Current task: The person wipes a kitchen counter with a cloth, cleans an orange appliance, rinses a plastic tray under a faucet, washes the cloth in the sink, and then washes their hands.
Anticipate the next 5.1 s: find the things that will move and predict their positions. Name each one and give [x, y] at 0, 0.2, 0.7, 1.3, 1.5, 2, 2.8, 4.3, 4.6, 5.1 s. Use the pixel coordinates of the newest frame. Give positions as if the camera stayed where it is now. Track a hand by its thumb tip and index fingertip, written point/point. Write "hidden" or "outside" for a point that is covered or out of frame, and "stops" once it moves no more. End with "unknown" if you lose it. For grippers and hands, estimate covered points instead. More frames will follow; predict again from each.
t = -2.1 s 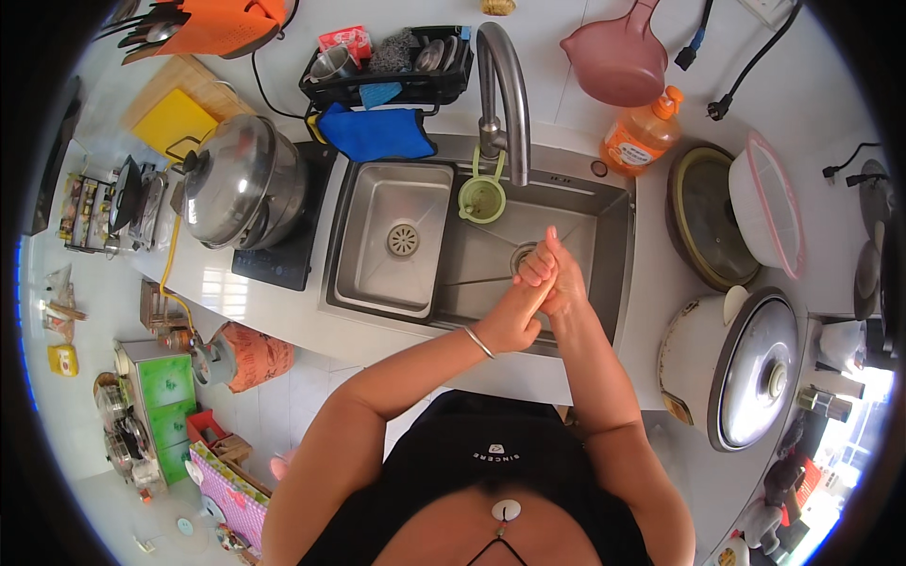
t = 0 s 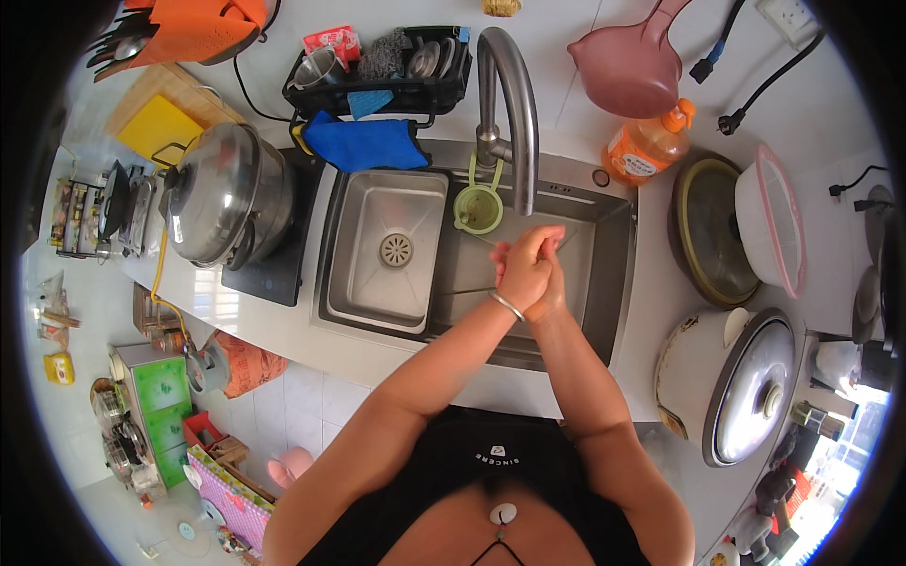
left hand: [546, 260]/[556, 233] [530, 266]/[536, 223] [519, 251]/[536, 252] [513, 223]/[530, 232] [499, 217]/[514, 231] [519, 229]/[523, 239] [531, 254]/[530, 240] [481, 266]/[472, 252] [264, 243]/[242, 233] [224, 223]/[210, 227]
right hand: [550, 238]/[517, 235] [527, 220]/[513, 230] [545, 147]/[538, 135] [497, 244]/[502, 238] [499, 228]/[489, 231] [501, 226]/[488, 239] [531, 231]/[515, 239] [553, 302]/[556, 296] [552, 336]/[555, 334] [560, 333]/[561, 331]

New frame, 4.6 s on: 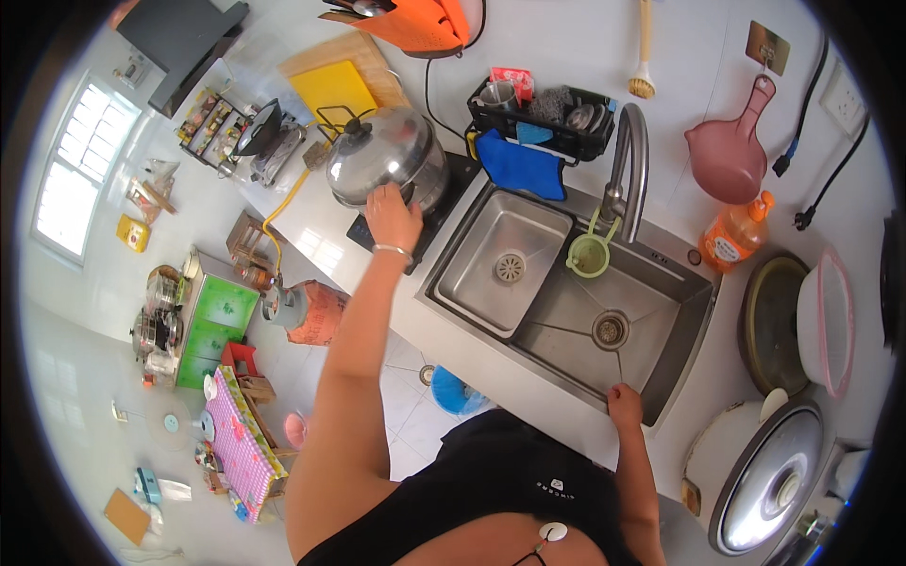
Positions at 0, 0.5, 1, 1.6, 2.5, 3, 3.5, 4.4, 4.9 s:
steel steamer pot with lid: [388, 160] [380, 160] [377, 153] [389, 149] [389, 156] [381, 161] [381, 161] [386, 156] [374, 186]
left hand: [416, 207]/[403, 191] [385, 180]/[371, 178] [369, 160]/[356, 159] [432, 167]/[418, 163] [439, 185]/[426, 179] [420, 241]/[418, 235] [492, 332]/[497, 303] [420, 185]/[417, 179] [348, 245]/[358, 232]
right hand: [614, 390]/[617, 390] [622, 388]/[623, 387] [625, 387]/[626, 389] [630, 388]/[629, 391] stops

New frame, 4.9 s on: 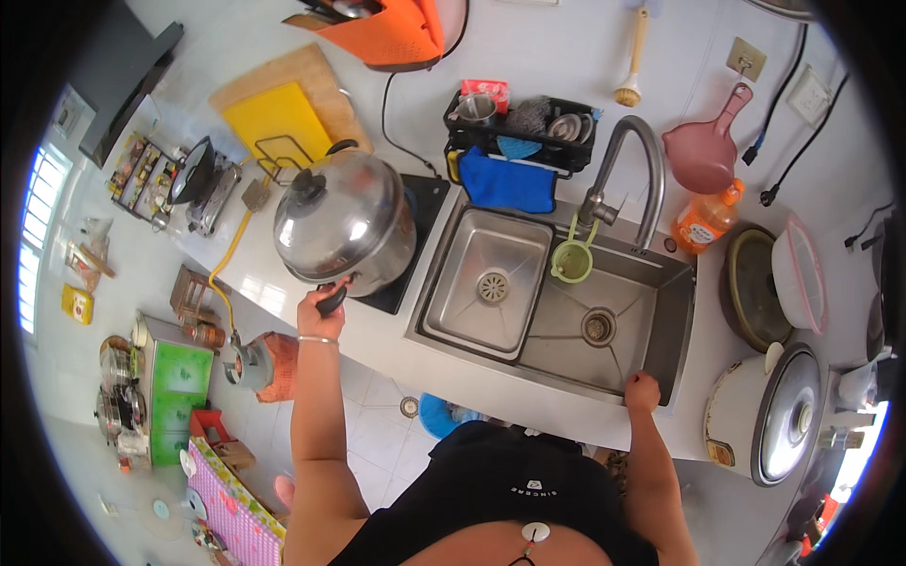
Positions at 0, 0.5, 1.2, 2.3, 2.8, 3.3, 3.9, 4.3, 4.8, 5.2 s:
steel steamer pot with lid: [344, 222] [458, 288] [476, 269] [477, 266] [478, 264] [429, 286] [335, 204] [345, 181] [356, 178] [359, 180]
left hand: [325, 293]/[331, 276] [398, 375]/[401, 360] [424, 346]/[438, 326] [436, 332]/[446, 326] [436, 339]/[442, 322] [360, 381]/[375, 356] [305, 269]/[316, 255] [315, 225]/[322, 212] [328, 228]/[335, 220] [334, 237]/[340, 227]

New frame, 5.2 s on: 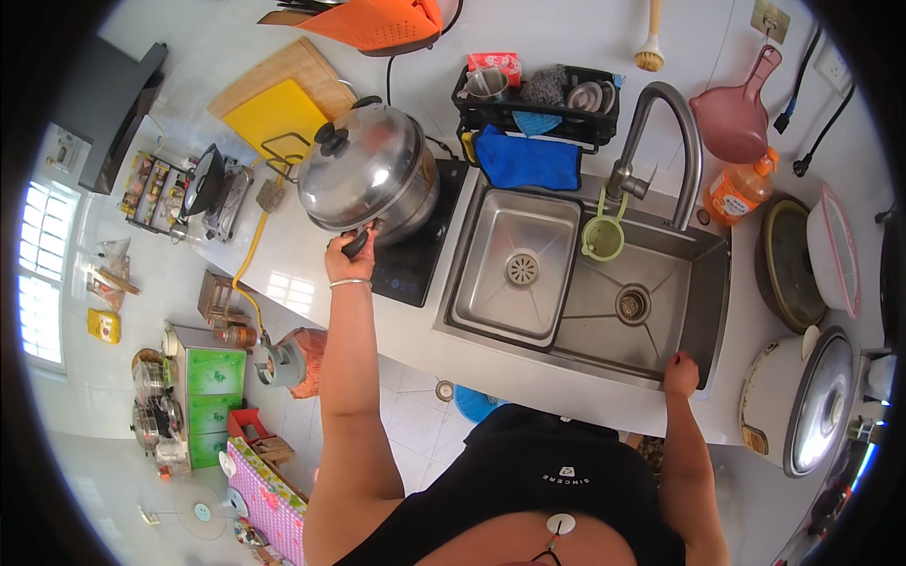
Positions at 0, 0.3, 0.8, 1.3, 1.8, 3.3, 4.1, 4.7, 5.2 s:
blue and dark gray cloth: [527, 160] [527, 160] [527, 160] [527, 160] [527, 160] [502, 146] [429, 261] [483, 159] [399, 274]
left hand: [348, 236]/[354, 223] [352, 242]/[356, 230] [558, 334]/[561, 314] [622, 406]/[618, 383] unknown
right hand: [677, 356]/[676, 359] [678, 355]/[678, 358] [681, 351]/[681, 353] [668, 350]/[668, 351] [650, 337]/[649, 335] [537, 102]/[539, 106] [422, 284]/[414, 270] [462, 182]/[462, 172] [393, 294]/[380, 278]

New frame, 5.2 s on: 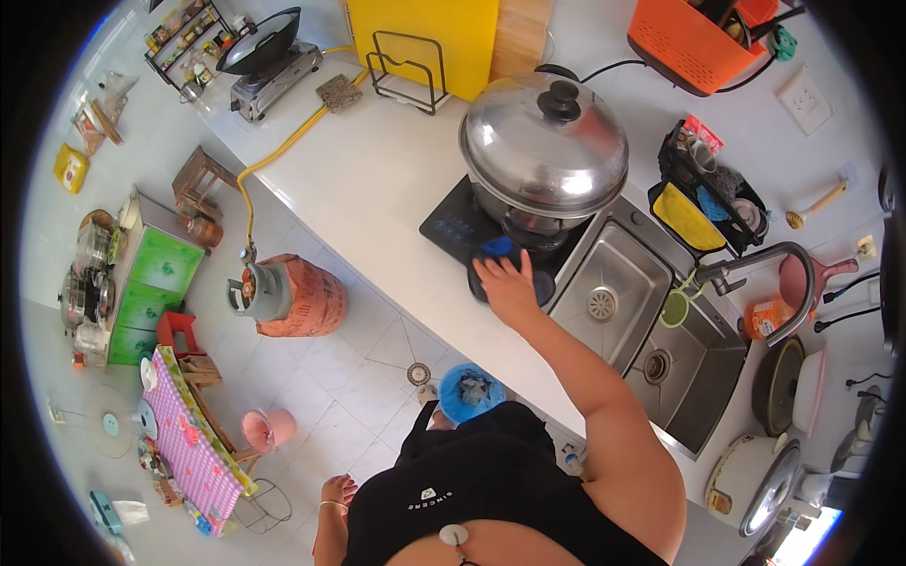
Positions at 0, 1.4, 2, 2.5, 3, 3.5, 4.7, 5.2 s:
blue and dark gray cloth: [494, 260] [657, 289] [662, 206] [658, 213] [654, 208] [669, 215] [697, 216] [674, 227]
left hand: [346, 477]/[347, 477] [353, 463]/[351, 463] [361, 450]/[362, 454] [362, 458]/[363, 462] [352, 446]/[358, 449] [419, 401]/[412, 391] [668, 189]/[672, 173] [657, 198]/[658, 193]
right hand: [488, 281]/[481, 258] [683, 286]/[680, 275] [684, 204]/[683, 194] [704, 223]/[711, 222] [692, 234]/[695, 235] [702, 195]/[704, 201] [725, 255]/[737, 233] [700, 227]/[711, 243]

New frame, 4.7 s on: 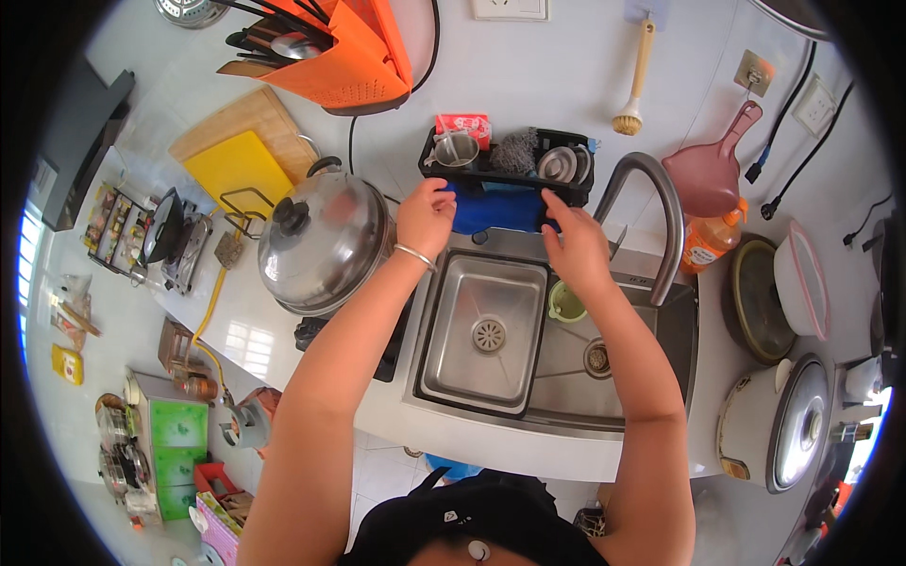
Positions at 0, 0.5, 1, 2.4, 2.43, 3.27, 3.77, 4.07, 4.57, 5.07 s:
blue and dark gray cloth: [497, 209] [490, 232] [512, 240] stops
left hand: [448, 205]/[447, 186] [453, 217]/[458, 208] [429, 267]/[437, 258] [596, 328]/[606, 340] [595, 321]/[606, 334] [603, 369]/[595, 365] [596, 391]/[591, 361] [610, 385]/[610, 349] [621, 398]/[613, 369] [503, 213]/[445, 142]
right hand: [548, 230]/[550, 196] [509, 217]/[543, 221] [556, 283]/[562, 276] [613, 311]/[592, 314] [613, 315]/[591, 317] [615, 223]/[613, 216] [609, 328]/[610, 329] [604, 349]/[601, 353] [622, 364]/[626, 363] [619, 405]/[615, 380]

